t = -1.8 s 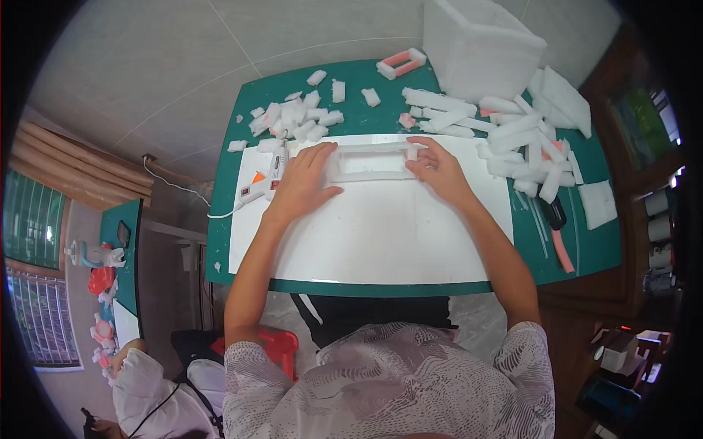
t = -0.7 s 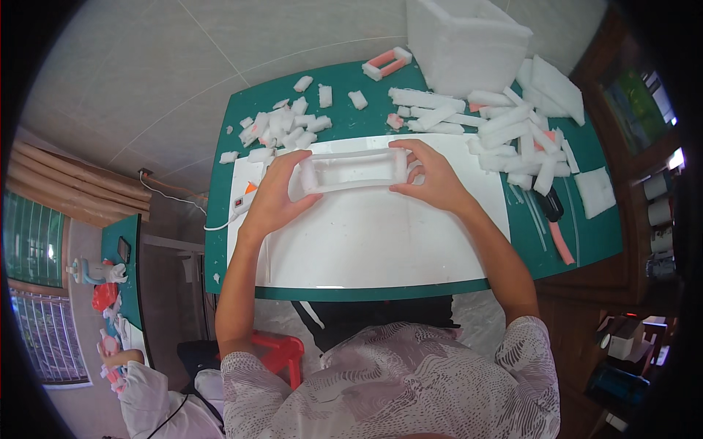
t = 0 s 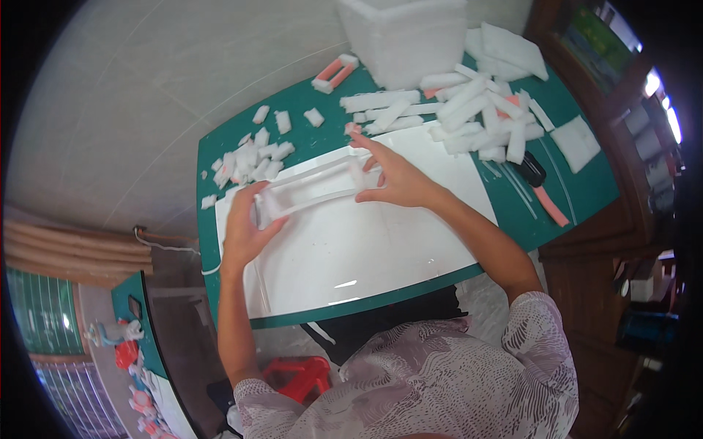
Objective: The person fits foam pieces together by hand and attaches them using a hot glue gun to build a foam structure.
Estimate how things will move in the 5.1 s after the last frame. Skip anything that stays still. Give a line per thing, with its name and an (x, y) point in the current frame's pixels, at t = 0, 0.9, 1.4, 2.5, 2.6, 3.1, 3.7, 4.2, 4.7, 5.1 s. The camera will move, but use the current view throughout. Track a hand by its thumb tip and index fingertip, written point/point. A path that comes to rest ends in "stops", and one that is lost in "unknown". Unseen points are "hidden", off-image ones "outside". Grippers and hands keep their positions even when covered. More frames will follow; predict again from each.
white rectangular foam frame: (316, 187) (314, 65) (328, 70) stops
left hand: (284, 221)/(268, 185) (307, 80)/(279, 75) (318, 101)/(294, 78) (234, 307)/(222, 297) (231, 313)/(217, 301) (227, 309)/(218, 302) (199, 248)/(197, 241) (213, 265)/(210, 259) (212, 259)/(208, 249) (218, 254)/(214, 249)
right hand: (358, 198)/(352, 141) (360, 178)/(356, 155) (376, 173)/(369, 155) (379, 146)/(382, 139) (381, 148)/(385, 140) (376, 150)/(379, 143) (380, 159)/(377, 148) (374, 164)/(372, 154) (369, 170)/(365, 160) (367, 170)/(365, 164)

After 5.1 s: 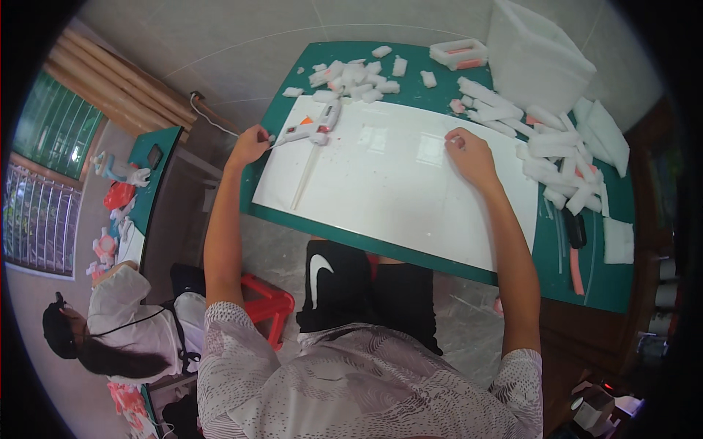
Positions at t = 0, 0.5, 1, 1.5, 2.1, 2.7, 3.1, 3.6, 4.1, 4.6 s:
long white foam strip: hidden hidden hidden hidden (556, 139) (556, 138) (558, 154) (555, 154) (544, 153) (541, 155)
long white foam strip: hidden hidden hidden hidden (555, 131) (557, 128) (555, 145) (555, 148) (544, 147) (541, 149)
left hand: (267, 143)/(266, 138) (269, 132)/(269, 129) (439, 93)/(440, 88) (443, 96)/(444, 90) (537, 159)/(548, 146) (545, 131)/(551, 118) (530, 136)/(538, 126) (532, 163)/(550, 148) (515, 151)/(527, 140) (514, 151)/(528, 139)
right hand: (449, 145)/(449, 140) (449, 146)/(447, 140) (446, 142)/(444, 143) (442, 139)/(443, 141) (440, 140)/(442, 134) stops

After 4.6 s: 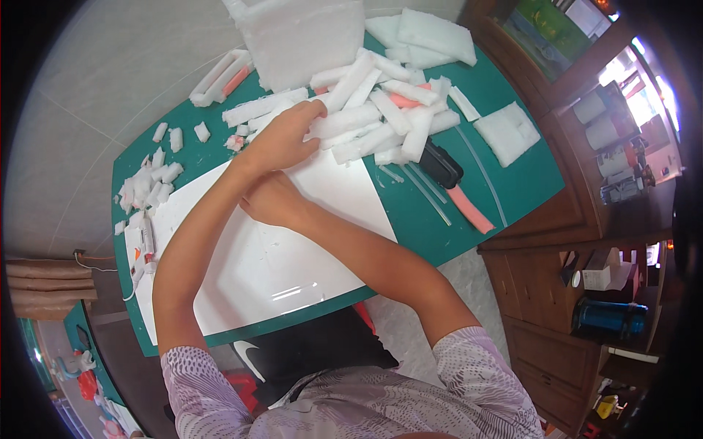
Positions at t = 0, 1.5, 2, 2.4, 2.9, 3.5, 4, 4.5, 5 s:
white hot glue gun: (143, 246) (143, 246) (143, 246) (143, 246) (140, 254) (130, 258) (120, 267) stops
long white foam strip: (347, 123) (233, 178) (216, 239) (216, 242) (212, 231) (215, 222) (207, 237) stops
long white foam strip: (344, 116) (221, 171) (210, 230) (209, 232) (207, 220) (213, 212) (204, 227) stops
left hand: (314, 142)/(323, 117) (208, 212)/(207, 182) (198, 259)/(197, 240) (205, 259)/(194, 236) (141, 272)/(135, 250) (135, 260)/(135, 248) (165, 175)/(170, 164) (165, 173)/(176, 157) (164, 144)/(165, 131)
right hand: (239, 194)/(237, 185) (244, 190)/(244, 180) (242, 233)/(225, 212) (238, 236)/(225, 214) (234, 231)/(231, 207) (237, 227)/(237, 203) (236, 246)/(227, 221) (233, 239)/(226, 227) (232, 241)/(225, 228)

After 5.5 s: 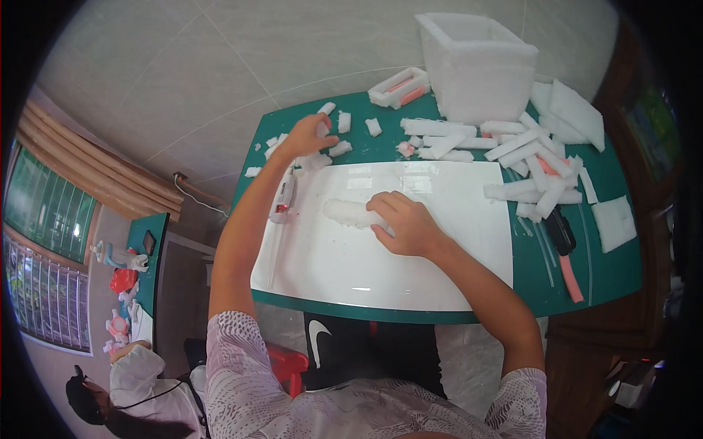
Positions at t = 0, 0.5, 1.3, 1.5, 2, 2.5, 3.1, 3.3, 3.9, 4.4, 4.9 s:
long white foam strip: (357, 209) (369, 189) (383, 169) (389, 174) stops
short white foam block: hidden hidden (291, 134) (287, 143) (318, 182) (327, 192) (322, 203) (321, 199) (328, 204) stops
short white foam block: hidden hidden (308, 136) (310, 144) (341, 190) (368, 197) (378, 194) (373, 192) (375, 193) (377, 194) (382, 195)
left hand: (333, 137)/(328, 126) (314, 164)/(319, 152) (304, 140)/(306, 132) (305, 146)/(315, 141) (331, 193)/(337, 184) (345, 208)/(346, 189) (327, 210)/(326, 195) (326, 207)/(327, 193) (334, 212)/(333, 197) (336, 216)/(333, 199) (336, 222)/(338, 200)
right hand: (377, 227)/(372, 211) (391, 206)/(389, 192) (403, 190)/(399, 168) (409, 188)/(404, 167) (414, 188)/(410, 167) (386, 212)/(377, 196) (394, 207)/(383, 197) (391, 208)/(381, 200) (382, 222)/(378, 203) (388, 207)/(384, 195) (389, 205)/(387, 187)

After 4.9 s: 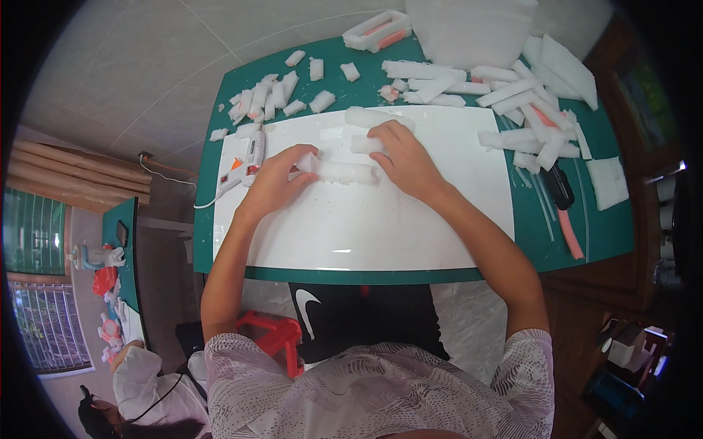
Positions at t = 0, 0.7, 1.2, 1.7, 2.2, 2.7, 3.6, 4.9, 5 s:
white hot glue gun: (250, 158) (250, 158) (250, 158) (250, 158) (251, 160) (254, 162) (228, 137) (235, 140) (240, 142)
short white foam block: (309, 164) (306, 167) (308, 166) (277, 169) (290, 189) stops
short white foam block: (366, 144) (370, 148) (368, 147) (378, 135) (368, 137) stops
small thin white foam scrap: (249, 128) (249, 128) (249, 128) (249, 128) (249, 128) (249, 128) (275, 121) (297, 57) (303, 83)
left hand: (316, 177)/(316, 153) (318, 180)/(313, 156) (323, 181)/(317, 157) (296, 179)/(281, 153) (241, 187)/(241, 162) (241, 188)/(246, 164) (235, 167)/(244, 141) (246, 162)/(245, 140) (248, 163)/(249, 143)
right hand: (375, 155)/(371, 135) (374, 162)/(374, 142) (375, 162)/(374, 141) (376, 152)/(379, 131) (372, 177)/(364, 154) (377, 182)/(372, 162) (358, 166)/(357, 141) (309, 59)/(328, 35) (321, 74)/(334, 50)

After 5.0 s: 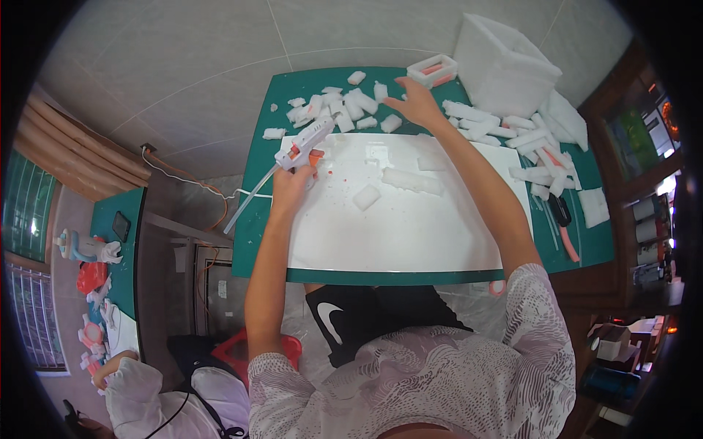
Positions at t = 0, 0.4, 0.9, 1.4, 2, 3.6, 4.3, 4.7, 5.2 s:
white hot glue gun: (304, 146) (326, 147) (331, 164) (346, 183) (344, 185) (346, 172) stops
long white foam strip: (412, 182) (406, 180) (411, 177) (416, 176) (416, 176) (422, 169) stops
left hand: (310, 169)/(311, 149) (326, 169)/(335, 149) (331, 178)/(337, 170) (334, 194)/(339, 181) (332, 195)/(338, 182) (339, 185)/(346, 180) stops
right hand: (385, 100)/(396, 80) (430, 187)/(429, 165) (431, 194)/(433, 178) (434, 191)/(435, 176) (437, 191)/(437, 174) (442, 183)/(440, 167) stops

